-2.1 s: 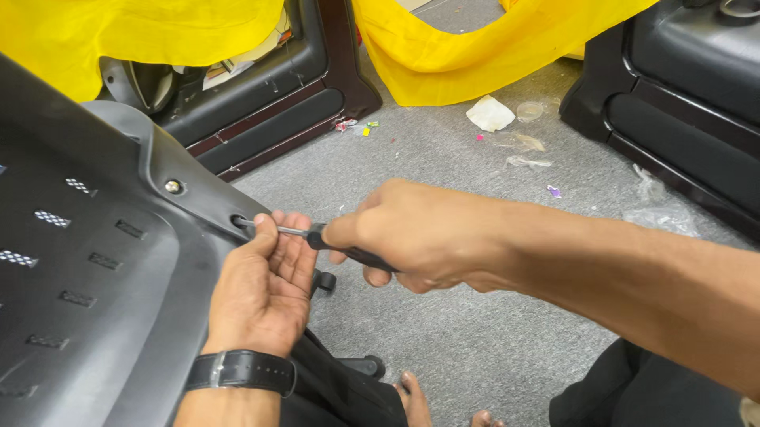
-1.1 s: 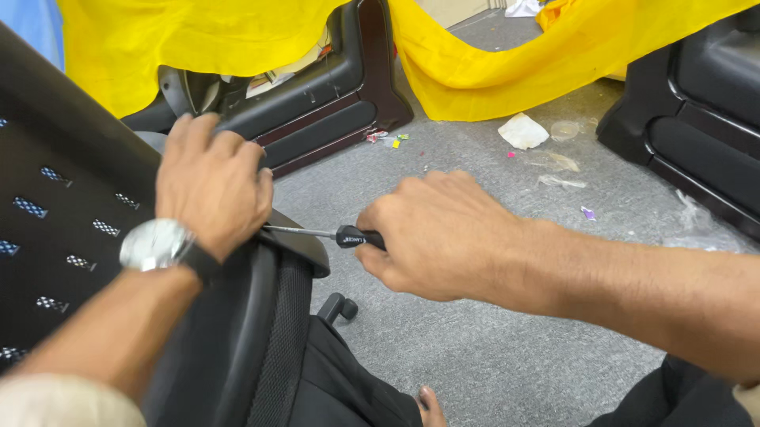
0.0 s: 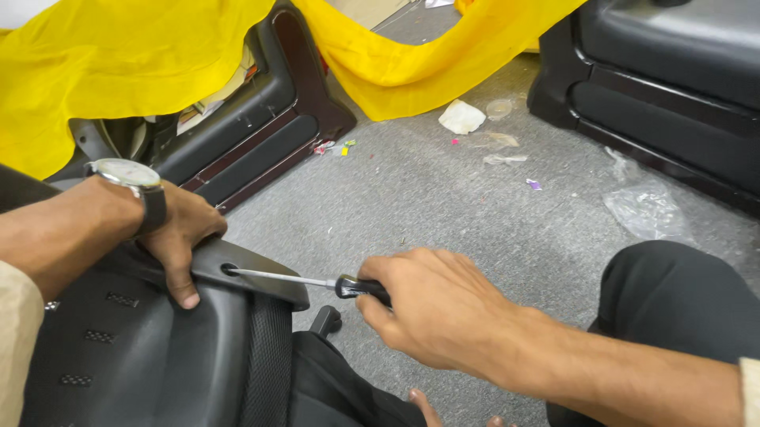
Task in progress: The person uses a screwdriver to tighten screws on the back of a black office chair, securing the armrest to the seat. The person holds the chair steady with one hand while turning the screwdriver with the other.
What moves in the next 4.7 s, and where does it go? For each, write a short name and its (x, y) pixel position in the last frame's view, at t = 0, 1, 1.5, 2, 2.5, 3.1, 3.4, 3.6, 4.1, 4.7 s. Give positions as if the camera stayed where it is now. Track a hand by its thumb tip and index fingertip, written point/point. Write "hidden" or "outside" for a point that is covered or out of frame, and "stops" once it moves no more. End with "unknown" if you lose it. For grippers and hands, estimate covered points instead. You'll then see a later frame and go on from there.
black-handled screwdriver: (347, 286) (547, 355) (536, 345) (525, 304) (491, 286) (498, 290) (505, 317) (496, 294) (485, 269) (485, 282)
black office chair: (148, 326) (289, 272) (293, 277) (285, 264) (276, 252) (209, 279) stops
left hand: (182, 306)/(200, 249) (346, 244)/(384, 182) (359, 231)/(407, 165) (348, 223)/(404, 162) (341, 219)/(390, 163) (406, 218)/(426, 245) (404, 222)/(423, 231) (396, 223)/(419, 228) (394, 210)/(412, 215) (397, 217)/(409, 224)
right hand: (364, 302)/(371, 292) (559, 385)/(550, 402) (558, 368)/(527, 384) (546, 323)/(541, 345) (541, 380)/(557, 351) (527, 334)/(564, 325) (552, 297)/(516, 345) (530, 296)/(510, 333) (558, 331)/(586, 316) (518, 273)/(533, 275)

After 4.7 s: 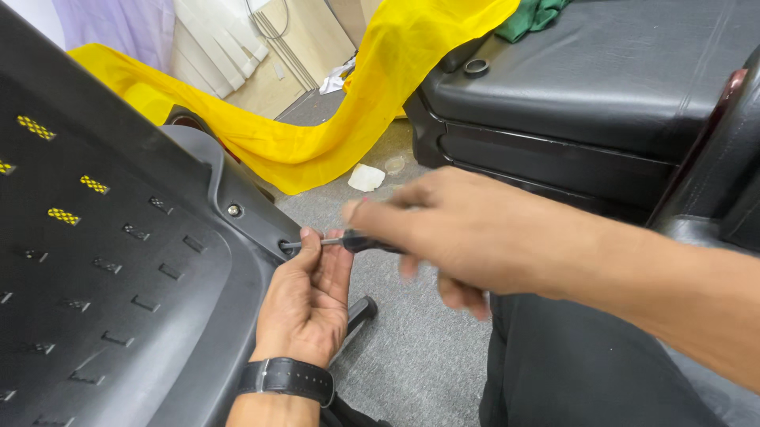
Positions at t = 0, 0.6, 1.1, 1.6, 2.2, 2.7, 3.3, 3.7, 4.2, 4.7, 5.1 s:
black-handled screwdriver: (354, 241) (345, 240) (354, 245) (362, 236) (358, 238) (345, 240) (328, 234) (336, 235) (329, 244) (303, 242) (314, 236)
left hand: (304, 234)/(316, 238) (310, 233)/(319, 237) (311, 236)/(322, 237) (318, 237)/(326, 240) (315, 237)/(323, 240) (306, 235)/(317, 235) (303, 226)/(315, 231) (301, 226)/(313, 227) (293, 238)/(301, 236) (276, 243)/(286, 234) (277, 245)/(288, 236)
right hand: (364, 223)/(389, 234) (361, 257)/(383, 240) (365, 230)/(391, 241) (379, 234)/(398, 229) (370, 231)/(396, 242) (358, 264)/(374, 245) (354, 233)/(382, 229) (348, 242)/(383, 226) (356, 273)/(355, 236) (313, 252)/(344, 240) (333, 243)/(341, 218)

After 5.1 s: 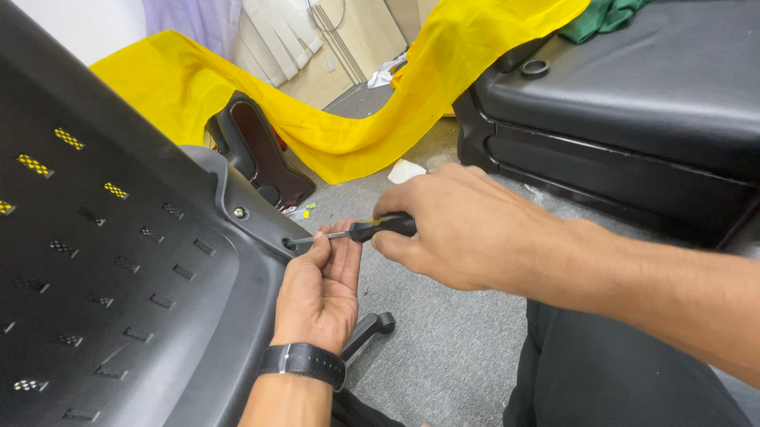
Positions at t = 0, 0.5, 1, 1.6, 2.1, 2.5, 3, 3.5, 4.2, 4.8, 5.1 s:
black-handled screwdriver: (361, 231) (360, 237) (364, 237) (359, 238) (355, 236) (349, 217) (328, 228) (320, 236) (320, 237) (327, 243) (325, 244)
black office chair: (154, 291) (154, 291) (154, 291) (154, 291) (154, 291) (154, 291) (158, 300) (136, 302) (149, 304) stops
left hand: (317, 236)/(327, 228) (316, 237)/(325, 236) (317, 238)/(327, 239) (316, 237)/(325, 238) (313, 239)/(323, 239) (297, 249)/(326, 254) (200, 352)/(323, 367) (279, 284)/(269, 235) (208, 301)/(224, 224) (209, 301)/(229, 224) (209, 301)/(232, 221)
right hand: (381, 241)/(388, 216) (372, 226)/(410, 258) (373, 227)/(413, 270) (370, 228)/(416, 267) (373, 228)/(407, 250) (374, 224)/(382, 203) (342, 218)/(368, 219) (337, 251)/(340, 220) (332, 242)/(334, 218) (340, 245)/(348, 227) (339, 249)/(348, 233)

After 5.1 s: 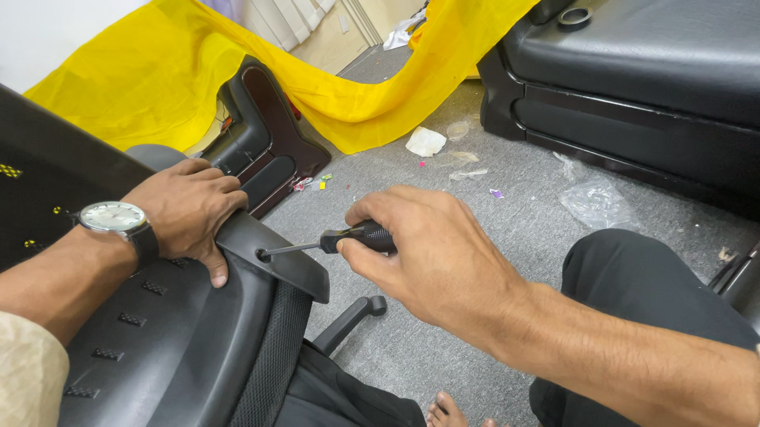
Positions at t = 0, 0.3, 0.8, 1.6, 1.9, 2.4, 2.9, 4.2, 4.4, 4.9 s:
black-handled screwdriver: (331, 241) (330, 240) (329, 239) (317, 243) (286, 236) (296, 240) (308, 224) (299, 226) (290, 233) (299, 239)
black office chair: (148, 302) (150, 302) (147, 300) (145, 303) (143, 300) (142, 303) (147, 297) (191, 302) (199, 300) (191, 300)
left hand: (216, 291)/(238, 206) (216, 291)/(237, 206) (216, 290)/(254, 206) (216, 285)/(257, 209) (222, 284)/(259, 210) (223, 283)/(260, 209) (224, 280)/(259, 207) (285, 220)/(269, 221) (295, 226)/(277, 229) (287, 226)/(274, 228)
right hand: (346, 248)/(358, 227) (342, 248)/(355, 224) (345, 250)/(354, 222) (315, 232)/(371, 240) (298, 243)/(316, 230) (305, 228)/(352, 231) (311, 232)/(340, 218) (313, 222)/(315, 196) (296, 211)/(320, 187) (309, 235)/(307, 209)

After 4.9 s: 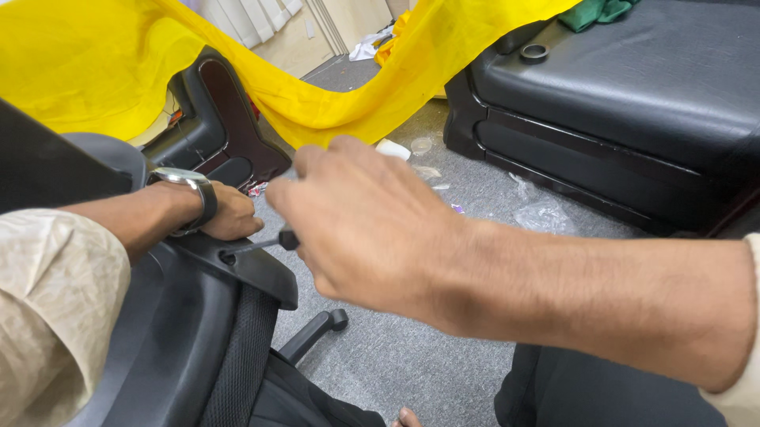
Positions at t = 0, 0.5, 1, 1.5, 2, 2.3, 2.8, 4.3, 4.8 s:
black-handled screwdriver: (287, 240) (297, 218) (312, 241) (324, 238) (319, 252) (319, 251) (303, 246) (285, 239) (299, 253)
black office chair: (142, 302) (148, 302) (150, 308) (159, 306) (161, 310) (160, 310) (160, 306) (164, 302) (167, 306)
right hand: (299, 235)/(297, 209) (321, 222)/(343, 210) (333, 248)/(358, 245) (344, 246)/(359, 236) (340, 259)/(351, 237) (338, 260)/(350, 240) (313, 246)/(337, 239) (303, 234)/(328, 234) (315, 256)/(332, 245)

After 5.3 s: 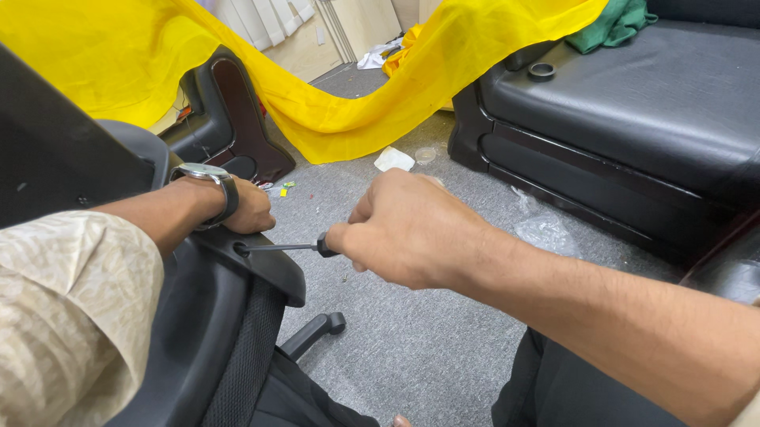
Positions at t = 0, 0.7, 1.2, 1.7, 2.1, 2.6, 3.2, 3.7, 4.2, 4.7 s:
black-handled screwdriver: (324, 246) (324, 239) (337, 252) (350, 264) (370, 282) (356, 279) (346, 277) (340, 282) (340, 273) (337, 273)
black office chair: (166, 297) (162, 297) (160, 298) (149, 295) (158, 317) (119, 297) (103, 295) (100, 290) (90, 286) (85, 291)
left hand: (263, 226)/(252, 225) (258, 227)/(251, 228) (272, 226)/(265, 223) (268, 232)/(244, 230) (256, 223)/(236, 233) (175, 320)/(250, 331) (219, 308)/(237, 333) (242, 277)/(178, 233) (234, 269)/(171, 240) (235, 271)/(170, 240)
right hand: (334, 241)/(364, 253) (333, 247)/(378, 243) (320, 264)/(318, 245) (362, 281)/(367, 263) (385, 286)/(385, 307) (370, 288)/(374, 283) (355, 276)/(360, 305) (348, 282)/(353, 315) (348, 270)/(352, 308) (349, 267)/(348, 307)

